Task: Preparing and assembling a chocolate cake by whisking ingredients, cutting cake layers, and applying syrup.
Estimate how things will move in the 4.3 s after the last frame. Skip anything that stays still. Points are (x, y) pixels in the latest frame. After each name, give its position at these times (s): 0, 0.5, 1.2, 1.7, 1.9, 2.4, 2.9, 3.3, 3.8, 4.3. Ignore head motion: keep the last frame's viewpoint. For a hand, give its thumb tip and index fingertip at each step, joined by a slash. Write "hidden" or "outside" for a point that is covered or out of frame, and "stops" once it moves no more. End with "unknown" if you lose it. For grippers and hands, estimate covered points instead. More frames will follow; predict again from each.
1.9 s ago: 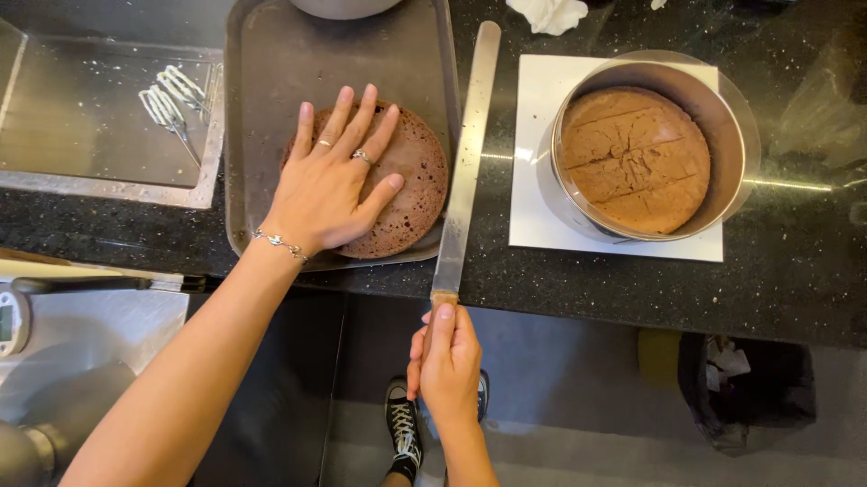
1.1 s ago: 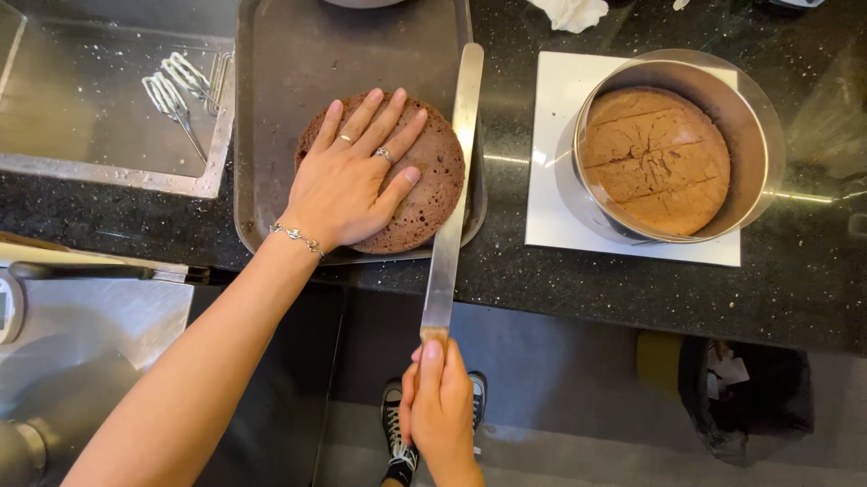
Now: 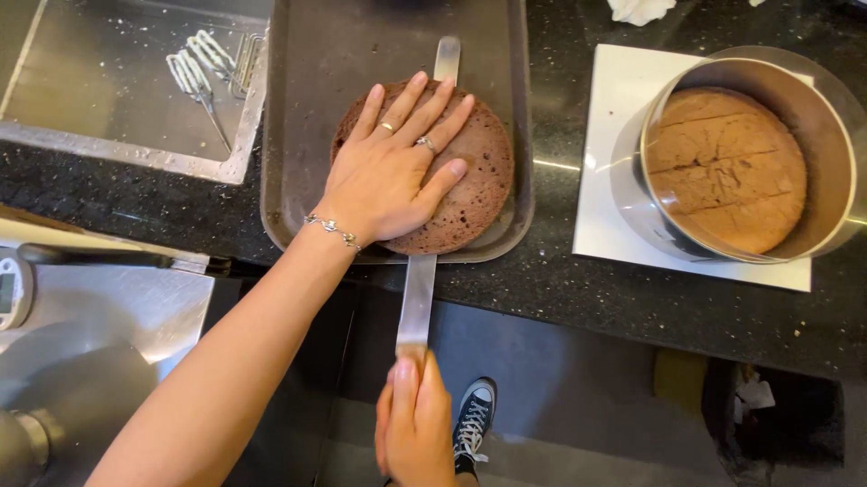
long cake knife with wooden handle: (421, 264) (391, 257) (377, 262) (349, 230) (343, 236) (318, 264) (542, 143) (555, 133) (537, 121) (521, 123)
chocolate cake top layer: (424, 168) (416, 168) (405, 165) (379, 168) (367, 171) (356, 165) (390, 147) (440, 107) (320, 130) (332, 94)
left hand: (463, 163)/(472, 100) (456, 163)/(464, 101) (388, 132)/(348, 71) (286, 99)/(318, 66) (260, 99)/(310, 61) (91, 118)/(163, 58) (372, 159)/(316, 147) (436, 151)/(380, 121) (276, 172)/(232, 157) (287, 128)/(253, 118)
right hand: (409, 357)/(390, 378) (381, 313)/(366, 333) (365, 367)/(346, 385) (343, 294)/(327, 317) (337, 314)/(321, 335) (336, 398)/(320, 428) (506, 307)/(519, 348) (535, 264)/(558, 295) (531, 251)/(555, 274) (522, 239)/(546, 261)

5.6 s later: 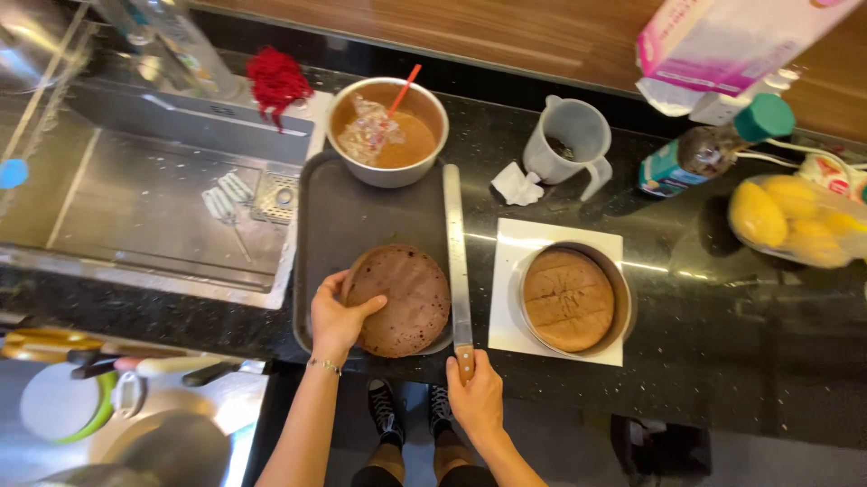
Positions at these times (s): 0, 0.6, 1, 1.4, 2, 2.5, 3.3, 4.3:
long cake knife with wooden handle: (458, 275) (441, 261) (438, 267) (439, 262) (439, 271) (439, 272) (446, 267) (446, 267)
chocolate cake top layer: (397, 300) (365, 271) (365, 271) (381, 288) (379, 277) stops
left hand: (384, 299)/(353, 274) (350, 259)/(317, 230) (359, 259)/(318, 230) (376, 287)/(352, 255) (379, 271)/(355, 237) (318, 230)/(301, 228) (83, 209)/(150, 190) (618, 183)/(611, 146)
right hand: (452, 359)/(463, 372) (413, 350)/(442, 327) (416, 351)/(435, 326) (429, 352)/(436, 332) (454, 350)/(456, 337) (445, 347)/(450, 333) (229, 242)/(225, 221) (684, 173)/(749, 149)

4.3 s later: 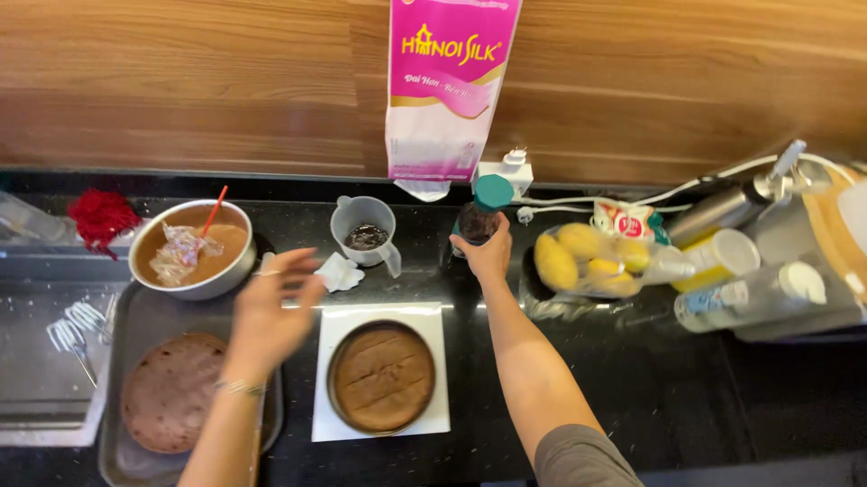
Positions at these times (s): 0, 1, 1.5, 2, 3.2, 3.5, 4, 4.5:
chocolate syrup bottle with teal label: (478, 223) (474, 351) (464, 343) (459, 332) (491, 353) (488, 367) (529, 441) (518, 460)
teal bottle cap: (493, 191) (444, 343) (432, 334) (426, 323) (472, 264) (470, 285) (478, 396) (464, 434)
left hand: (317, 282)/(304, 253) (466, 333)/(444, 314) (456, 320)/(431, 303) (451, 311)/(428, 298) (465, 324)/(437, 271) (447, 330)/(428, 301) (486, 421)/(483, 327) (474, 409)/(470, 401)
right hand: (452, 243)/(501, 215) (475, 394)/(471, 325) (463, 372)/(469, 315) (454, 361)/(472, 305) (473, 382)/(466, 326) (469, 389)/(470, 333) (538, 475)/(475, 422) (508, 482)/(477, 430)

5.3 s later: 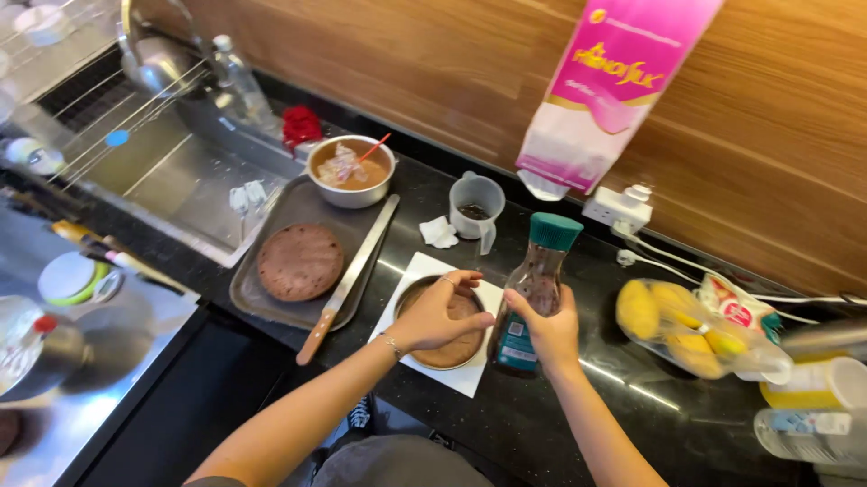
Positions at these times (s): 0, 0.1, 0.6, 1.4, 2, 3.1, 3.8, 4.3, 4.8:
chocolate syrup bottle with teal label: (528, 304) (521, 302) (486, 296) (475, 294) (449, 307) (437, 282) (438, 306) (509, 313) (463, 316)
teal bottle cap: (554, 230) (546, 227) (550, 262) (561, 282) (537, 266) (588, 266) (545, 319) stops
left hand: (491, 317)/(481, 276) (490, 330)/(477, 279) (476, 339)/(455, 275) (451, 319)/(429, 269) (388, 287)/(406, 288) (393, 254)/(413, 281) (387, 302)/(426, 314) (400, 309)/(398, 306) (355, 328)/(355, 323)
right hand: (498, 295)/(531, 289) (495, 290)/(531, 287) (558, 233)/(565, 247) (552, 250)/(553, 270) (526, 253)/(528, 260) (574, 297)/(576, 259) (497, 335)/(521, 323) (521, 362)/(527, 291) (481, 324)/(478, 299)

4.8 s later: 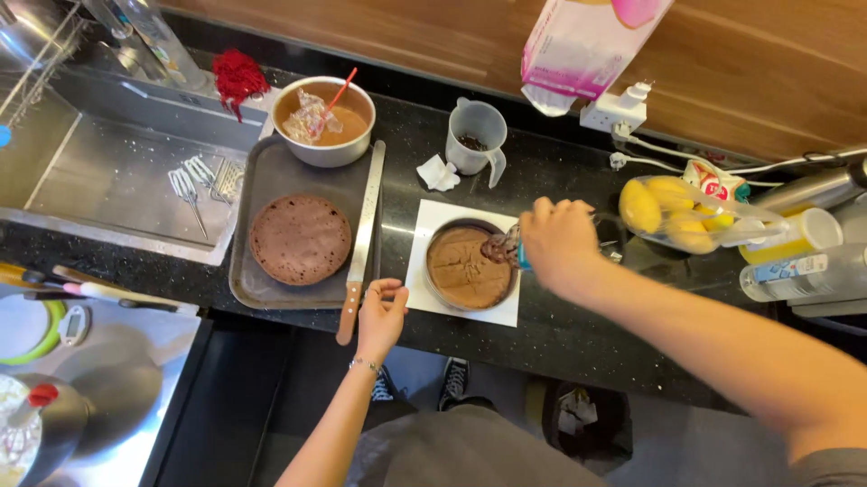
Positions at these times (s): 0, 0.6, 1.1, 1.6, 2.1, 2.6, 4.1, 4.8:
chocolate syrup bottle with teal label: (522, 249) (510, 258) (508, 243) (527, 237) (524, 251) (551, 255) (558, 178) (553, 169)
red plastic spoon: (339, 93) (339, 93) (339, 93) (339, 93) (339, 93) (339, 93) (349, 79) (364, 102)
left hand: (404, 289)/(400, 284) (404, 284)/(401, 279) (400, 297)/(396, 295) (400, 303)/(395, 301) (413, 307)/(406, 306) (405, 295)/(399, 295) (359, 106)/(346, 102) (375, 147)/(378, 112)
right hand: (544, 251)/(532, 228) (519, 252)/(518, 242) (529, 240)/(522, 221) (558, 249)/(546, 214) (565, 262)/(542, 229) (567, 290)/(572, 238) (532, 195)/(568, 165) (430, 171)/(443, 146)

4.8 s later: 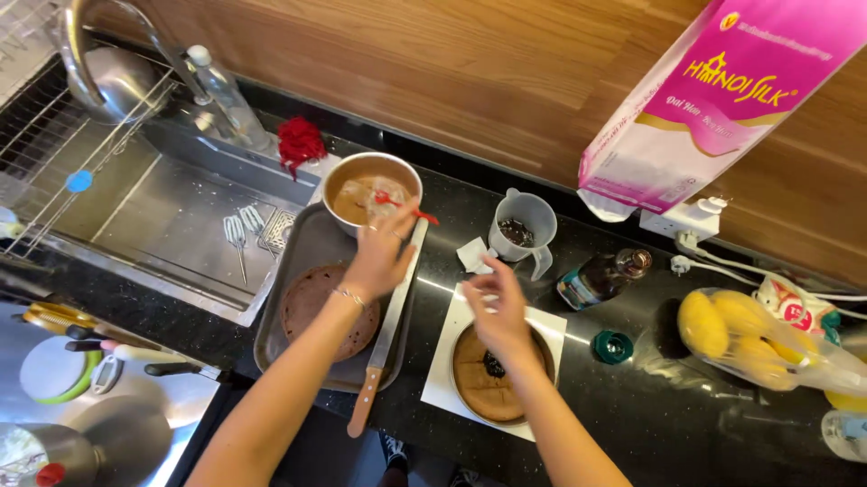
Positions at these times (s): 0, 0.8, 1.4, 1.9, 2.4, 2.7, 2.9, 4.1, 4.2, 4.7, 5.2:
red plastic spoon: (406, 208) (537, 375) (552, 404) (548, 411) (582, 387) (572, 389) (557, 407) (553, 390) (568, 380) (541, 365) (561, 367)
left hand: (413, 249)/(420, 217) (423, 376)/(426, 361) (437, 408)/(430, 395) (440, 410)/(431, 396) (444, 397)/(433, 382) (442, 392)/(431, 378) (443, 390)/(432, 376) (440, 388)/(433, 375) (440, 388)/(433, 375) (442, 385)/(434, 372) (443, 387)/(431, 366)
right hand: (466, 283)/(483, 257) (578, 395)/(568, 388) (589, 400)/(578, 397) (579, 399)/(568, 401) (601, 378)/(592, 380) (595, 388)/(585, 389) (589, 398)/(577, 399) (586, 388)/(577, 387) (596, 383)/(587, 381) (574, 365)/(567, 364) (596, 374)/(587, 372)

